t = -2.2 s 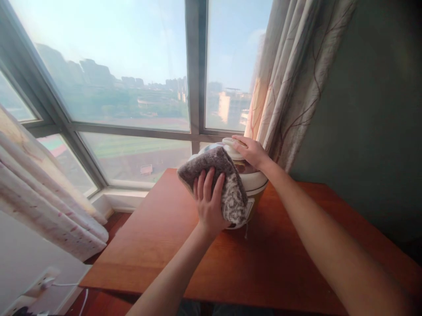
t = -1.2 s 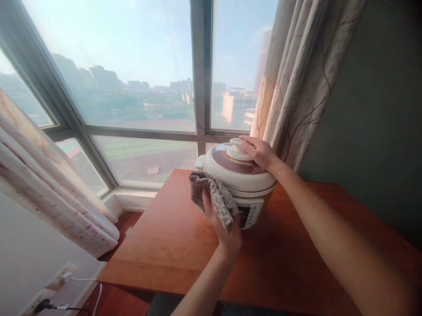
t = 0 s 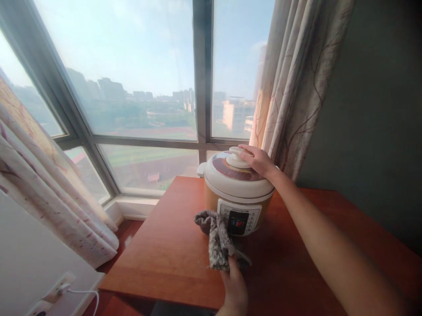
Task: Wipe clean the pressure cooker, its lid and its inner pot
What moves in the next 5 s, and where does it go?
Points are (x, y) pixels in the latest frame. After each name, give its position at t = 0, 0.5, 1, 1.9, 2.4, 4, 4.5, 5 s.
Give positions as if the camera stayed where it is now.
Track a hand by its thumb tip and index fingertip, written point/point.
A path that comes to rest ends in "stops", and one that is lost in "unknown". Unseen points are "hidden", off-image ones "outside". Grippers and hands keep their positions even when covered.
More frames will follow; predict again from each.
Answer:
gray patterned cloth: (218, 238) (220, 222) (222, 202) (198, 182) (200, 190) (212, 232) (205, 213) (198, 185)

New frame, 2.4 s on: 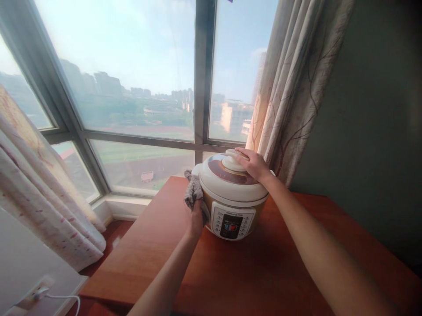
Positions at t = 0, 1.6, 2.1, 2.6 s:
gray patterned cloth: (194, 192) (204, 235) (199, 216) (192, 186)
left hand: (199, 195)/(198, 188) (213, 243)/(212, 236) (206, 219)/(203, 211) (196, 180)/(201, 184)

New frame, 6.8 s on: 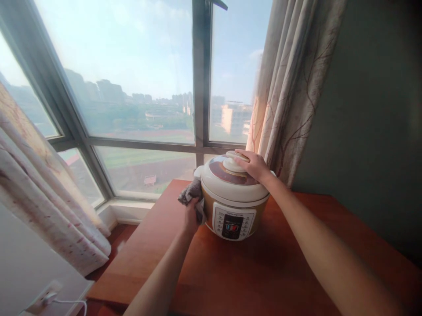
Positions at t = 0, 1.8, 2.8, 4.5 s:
gray patterned cloth: (193, 195) (194, 203) (230, 198) (196, 169)
left hand: (200, 197)/(201, 196) (199, 201)/(202, 205) (247, 230)/(248, 198) (206, 164)/(204, 168)

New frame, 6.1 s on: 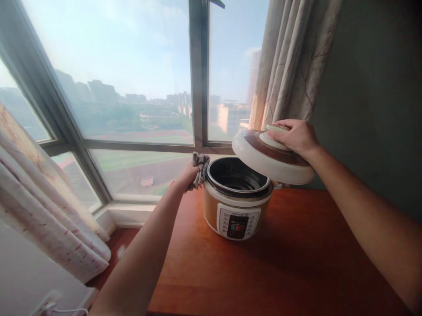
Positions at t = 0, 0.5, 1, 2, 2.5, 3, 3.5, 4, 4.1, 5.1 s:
gray patterned cloth: (199, 169) (199, 167) (199, 167) (198, 167) (198, 168) (199, 169) (199, 164) (214, 166) (213, 163) (214, 150)
white and brown cooker lid: (273, 153) (339, 193) (335, 243) (322, 249) (324, 249) (324, 244) stops
gold and white pressure cooker body: (237, 210) (237, 210) (237, 210) (237, 210) (237, 210) (237, 210) (237, 210) (237, 210) (237, 211) (234, 190)
black-lined inner pot: (236, 177) (236, 177) (236, 177) (236, 177) (236, 177) (236, 177) (236, 177) (236, 177) (237, 176) (234, 161)
right hand: (268, 133)/(272, 126) (333, 171)/(339, 165) (327, 218)/(332, 212) (307, 224)/(315, 215) (308, 224)/(314, 217) (284, 177)/(281, 173) (267, 174)/(264, 176) (265, 175)/(264, 178) (264, 177)/(263, 176) (257, 163)/(257, 165)

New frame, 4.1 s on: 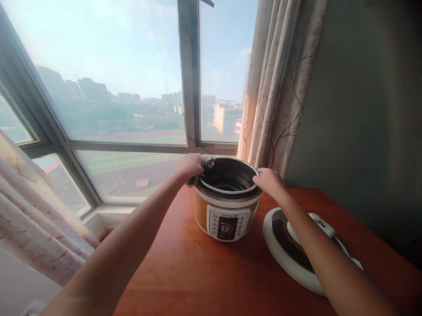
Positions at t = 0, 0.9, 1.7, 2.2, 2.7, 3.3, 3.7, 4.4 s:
gray patterned cloth: (204, 164) (206, 151) (205, 146) (194, 122) (158, 202) (183, 230) (186, 227) (186, 221)
gold and white pressure cooker body: (227, 212) (225, 191) (226, 179) stops
black-lined inner pot: (228, 176) (226, 162) (226, 159) (230, 141) (223, 217) (229, 252) (230, 249) (228, 243)
left hand: (202, 171)/(202, 167) (206, 157)/(202, 156) (206, 152)/(204, 150) (201, 126)/(198, 123) (175, 200)/(170, 187) (191, 230)/(195, 217) (193, 226)/(196, 216) (194, 218)/(198, 207)
right hand: (255, 177)/(254, 176) (249, 164)/(249, 165) (249, 162)/(249, 163) (261, 133)/(262, 129) (267, 195)/(262, 181) (267, 240)/(265, 225) (266, 236)/(265, 223) (263, 231)/(261, 218)

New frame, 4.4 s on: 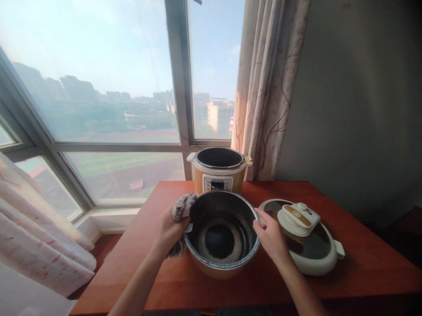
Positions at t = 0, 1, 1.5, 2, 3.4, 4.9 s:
gray patterned cloth: (181, 216) hidden hidden (219, 219) (237, 230) (253, 262)
black-lined inner pot: (222, 233) (220, 231) (216, 222) stops
right hand: (254, 221)/(253, 209) (253, 219)/(252, 210) (263, 215)/(264, 206) (245, 230)/(239, 199) unknown

